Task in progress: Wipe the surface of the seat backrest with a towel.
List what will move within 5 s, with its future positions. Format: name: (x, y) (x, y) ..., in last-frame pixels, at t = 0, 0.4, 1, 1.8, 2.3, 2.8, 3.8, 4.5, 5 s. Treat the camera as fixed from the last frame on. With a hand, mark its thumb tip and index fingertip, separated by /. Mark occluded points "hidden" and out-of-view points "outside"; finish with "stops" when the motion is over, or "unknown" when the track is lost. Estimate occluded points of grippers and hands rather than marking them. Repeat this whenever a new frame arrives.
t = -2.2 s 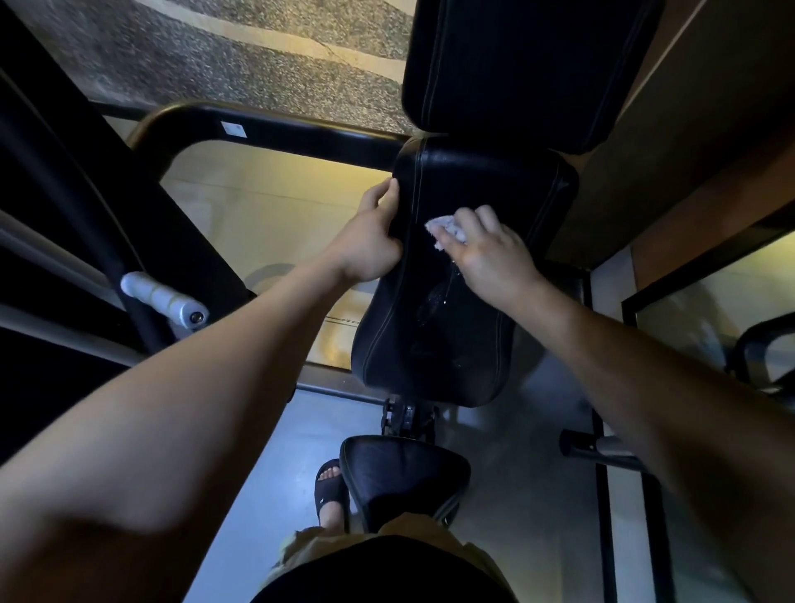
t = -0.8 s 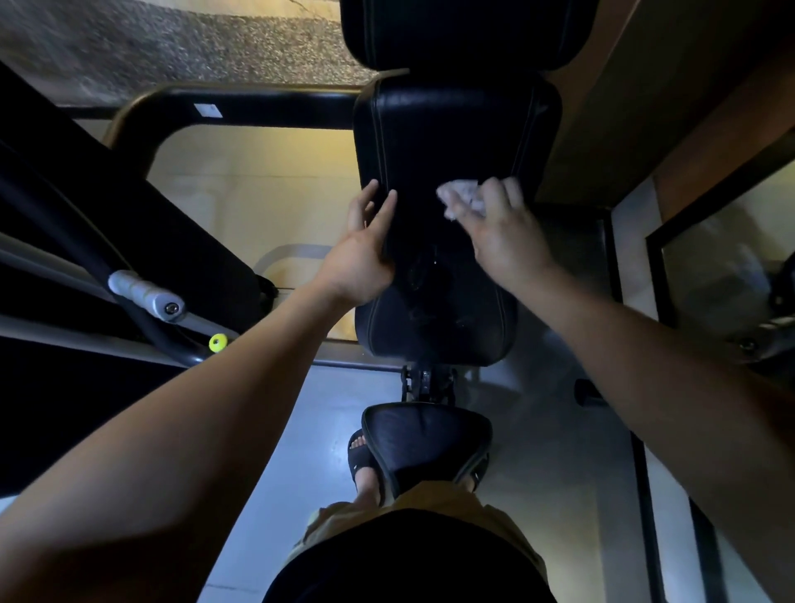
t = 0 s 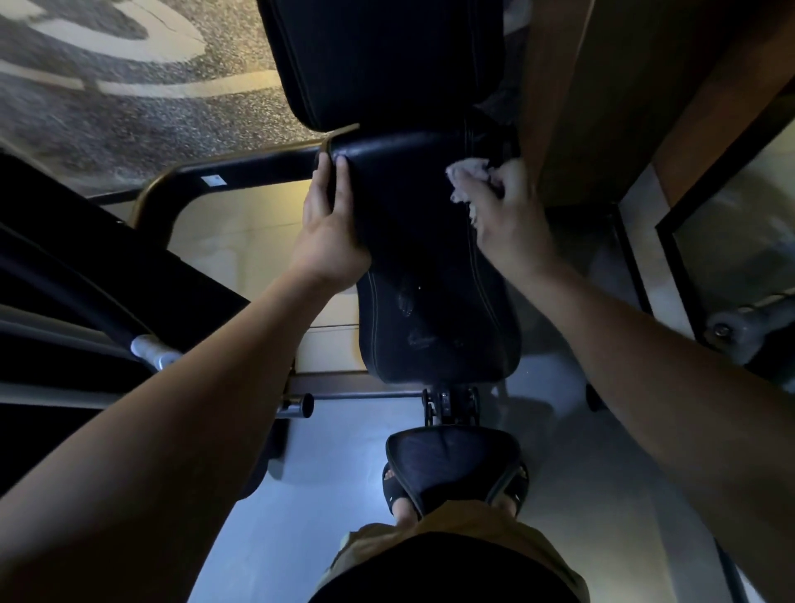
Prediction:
small crumpled white towel: (468, 179) (492, 189) (463, 267) (403, 243) (375, 256) (373, 230) (348, 164) (398, 162) (368, 157)
left hand: (364, 239)/(337, 159) (368, 242)/(336, 159) (346, 219)/(328, 141) (351, 217)/(331, 142) (348, 219)/(331, 140) (348, 215)/(329, 142) (328, 201)/(329, 142) (341, 222)/(324, 141) (335, 211)/(323, 140)
right hand: (486, 199)/(467, 166) (501, 191)/(503, 176) (470, 265)/(473, 262) (414, 271)/(402, 245) (391, 278)/(365, 246) (383, 250)/(361, 217) (356, 195)/(342, 150) (389, 170)/(376, 129) (377, 179)/(361, 137)

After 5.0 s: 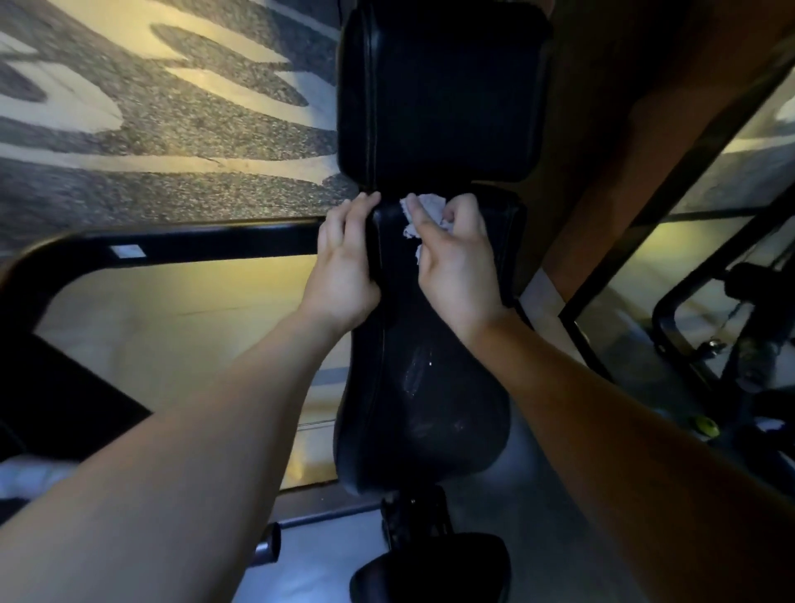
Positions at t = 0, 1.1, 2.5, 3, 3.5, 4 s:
small crumpled white towel: (425, 214) (394, 347) (353, 320) (404, 313) (382, 316) (386, 299)
left hand: (367, 271)/(370, 195) (357, 361)/(347, 353) (347, 369)/(352, 364) stops
right hand: (433, 236)/(417, 195) (410, 357)/(378, 341) (367, 326)/(354, 312) (417, 307)/(413, 288) (396, 325)/(393, 309) (381, 299)/(383, 269)

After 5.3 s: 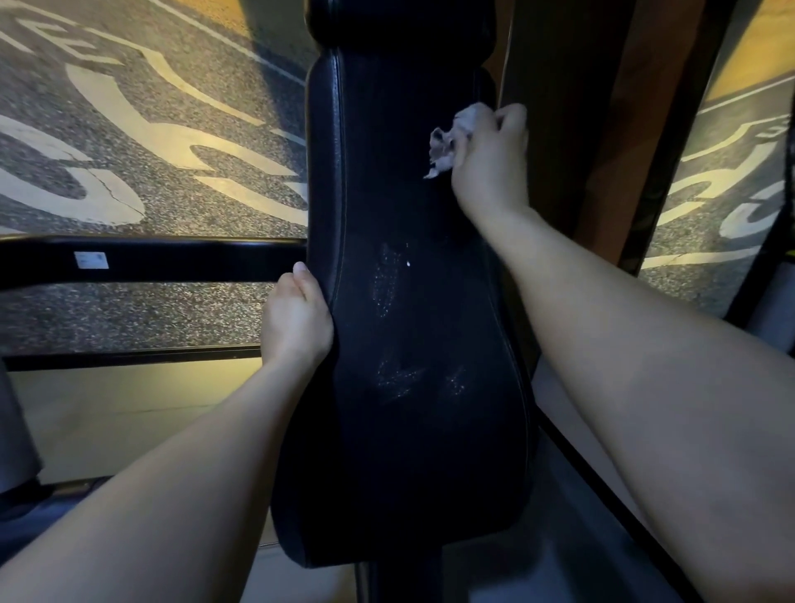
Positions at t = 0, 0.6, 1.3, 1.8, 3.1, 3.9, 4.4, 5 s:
small crumpled white towel: (452, 140) (471, 190) (478, 257) (460, 258) (483, 242) (411, 248) (389, 262) (395, 211)
right hand: (462, 135)/(476, 117) (491, 184)/(488, 180) (486, 252)/(505, 219) (453, 273)/(476, 235) (490, 256)/(489, 226) (429, 272)/(416, 235) (420, 281)/(392, 249) (409, 236)/(399, 207)

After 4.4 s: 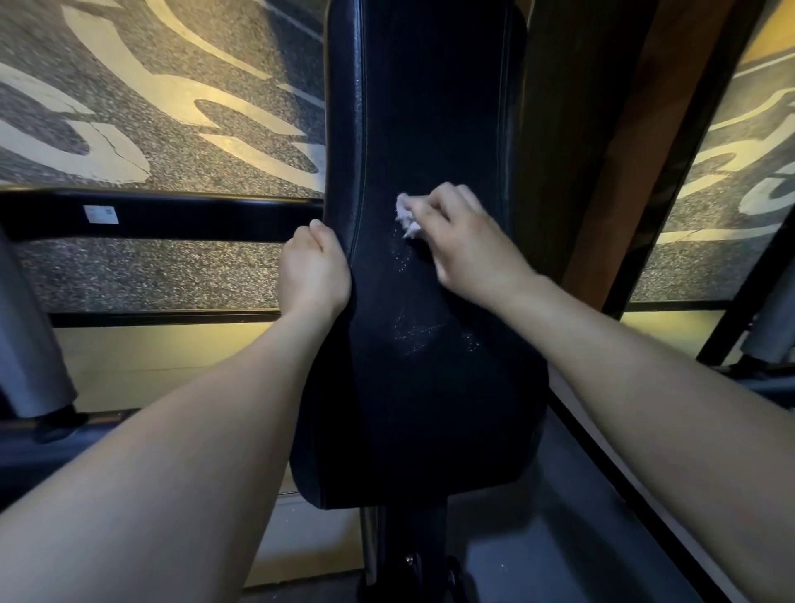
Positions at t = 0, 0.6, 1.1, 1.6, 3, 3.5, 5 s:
small crumpled white towel: (409, 215) (417, 161) (354, 212) (388, 123) (384, 260) (377, 224) (521, 192)
right hand: (440, 236)/(412, 201) (431, 188)/(421, 157) (393, 230)/(357, 198) (413, 149)/(394, 113) (411, 285)/(385, 250) (415, 243)/(384, 213) (526, 201)/(519, 197)

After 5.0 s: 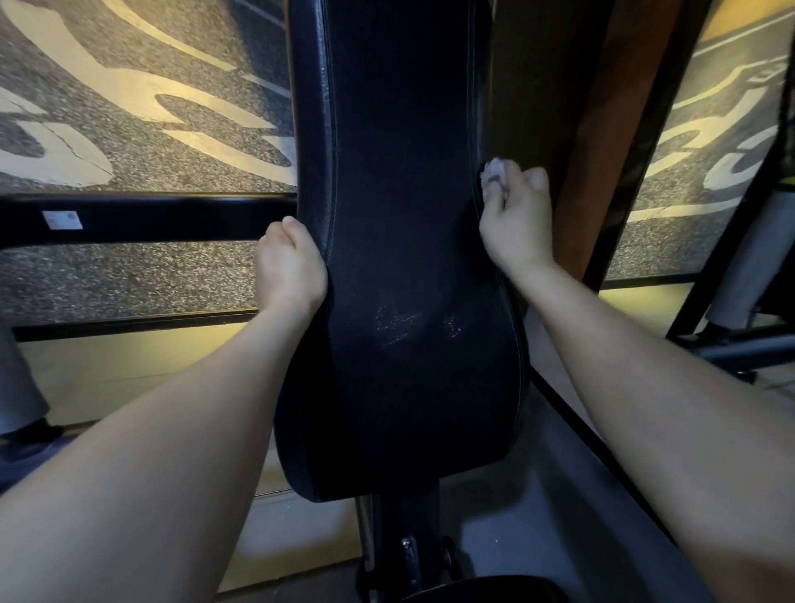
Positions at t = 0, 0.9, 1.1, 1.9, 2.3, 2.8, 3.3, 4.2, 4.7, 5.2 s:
small crumpled white towel: (493, 177) (491, 207) (506, 256) (510, 259) (511, 259) (458, 283) (471, 273) (472, 343) (488, 279) (453, 255)
left hand: (281, 214)/(299, 238) (282, 215)/(296, 239) (281, 215)/(296, 237) (285, 252)/(293, 273) (286, 256)/(290, 274) (287, 258)/(295, 278) stops
right hand: (498, 185)/(492, 182) (496, 216)/(493, 203) (506, 257)/(507, 253) (513, 258)/(507, 256) (517, 257)/(512, 261) (467, 302)/(469, 264) (481, 294)/(492, 251) (486, 362)/(486, 317) (501, 300)/(504, 258) (469, 275)/(456, 244)

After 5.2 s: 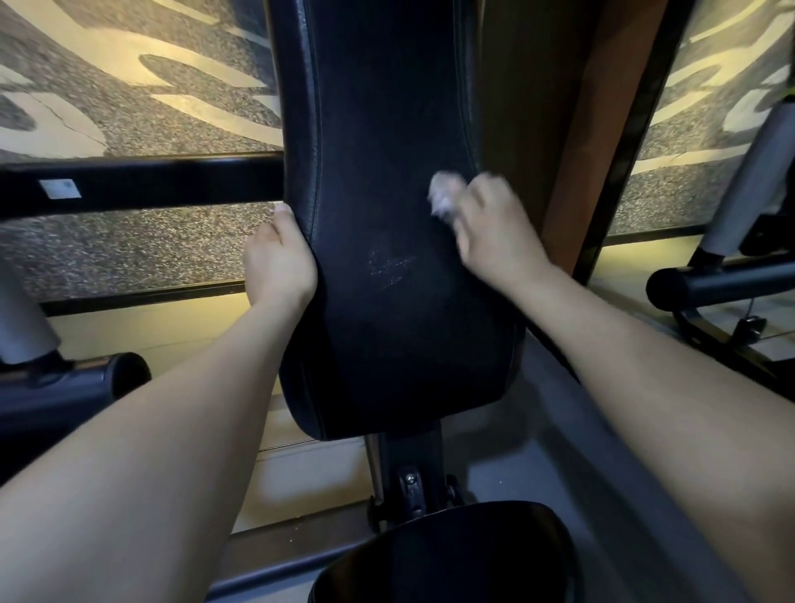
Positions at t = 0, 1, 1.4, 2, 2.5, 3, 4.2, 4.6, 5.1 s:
small crumpled white towel: (443, 195) (394, 244) (370, 258) (375, 203) (383, 131) (345, 130) (291, 102) (292, 152) (300, 202)
left hand: (274, 203)/(290, 229) (272, 204)/(291, 230) (272, 203)/(290, 229) (273, 204)/(288, 224) (272, 204)/(288, 226) (272, 205)/(285, 228) (272, 206)/(282, 231) (269, 214)/(283, 233) (255, 296)/(279, 303)
right hand: (460, 215)/(446, 184) (411, 259)/(394, 227) (387, 268)/(366, 241) (387, 211)/(371, 181) (398, 143)/(390, 109) (362, 149)/(351, 113) (313, 114)/(295, 84) (318, 161)/(298, 131) (318, 216)/(306, 188)

